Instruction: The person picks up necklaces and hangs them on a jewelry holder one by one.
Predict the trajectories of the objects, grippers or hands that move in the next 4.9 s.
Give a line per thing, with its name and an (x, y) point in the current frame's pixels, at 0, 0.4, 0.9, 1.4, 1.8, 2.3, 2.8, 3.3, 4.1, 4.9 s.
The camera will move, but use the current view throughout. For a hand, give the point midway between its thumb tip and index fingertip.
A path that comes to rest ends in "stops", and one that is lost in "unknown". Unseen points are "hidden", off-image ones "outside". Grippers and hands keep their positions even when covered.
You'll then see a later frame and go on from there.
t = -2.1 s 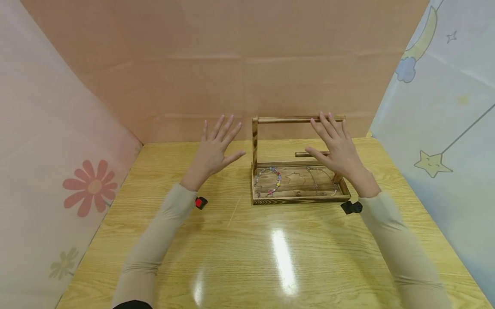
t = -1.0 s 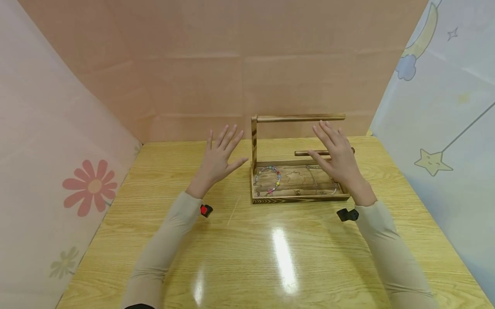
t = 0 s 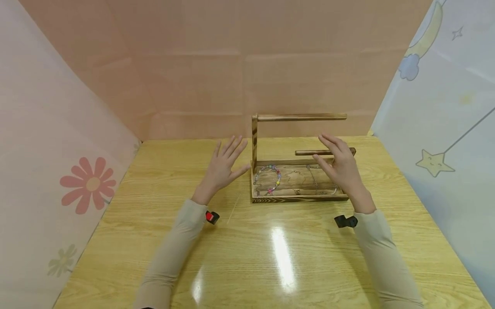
left hand: (251, 154) (252, 158) (254, 161) (257, 164) (258, 167) unknown
right hand: (322, 147) (323, 150) (324, 153) (325, 159) (326, 163) (324, 167) (322, 168) (321, 170) (319, 174) (319, 182)

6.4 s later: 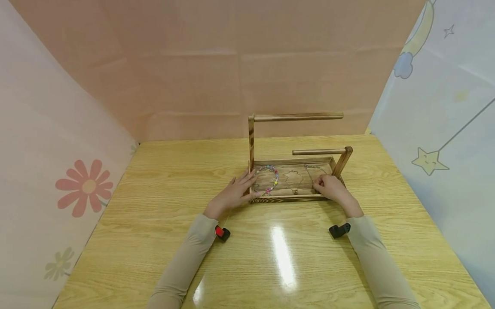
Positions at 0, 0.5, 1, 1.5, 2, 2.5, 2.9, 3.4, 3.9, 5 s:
right hand: (322, 187) (323, 188) (323, 186) (324, 183) (324, 175) (318, 180) (317, 186) (319, 184) (321, 174) (317, 165)

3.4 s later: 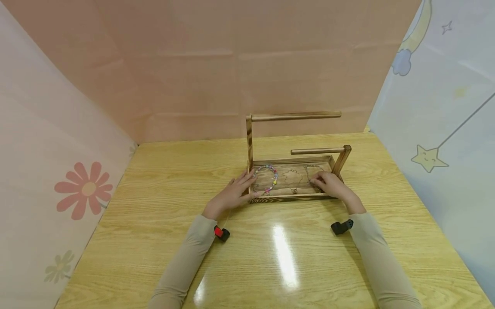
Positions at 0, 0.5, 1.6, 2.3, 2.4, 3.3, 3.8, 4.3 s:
thin silver chain necklace: (311, 175) (310, 175) (311, 174) (309, 171) (308, 171) (303, 170) (299, 167) (298, 162)
right hand: (318, 183) (320, 173) (316, 164) (316, 158) (316, 158) (315, 147) (311, 139) (309, 134)

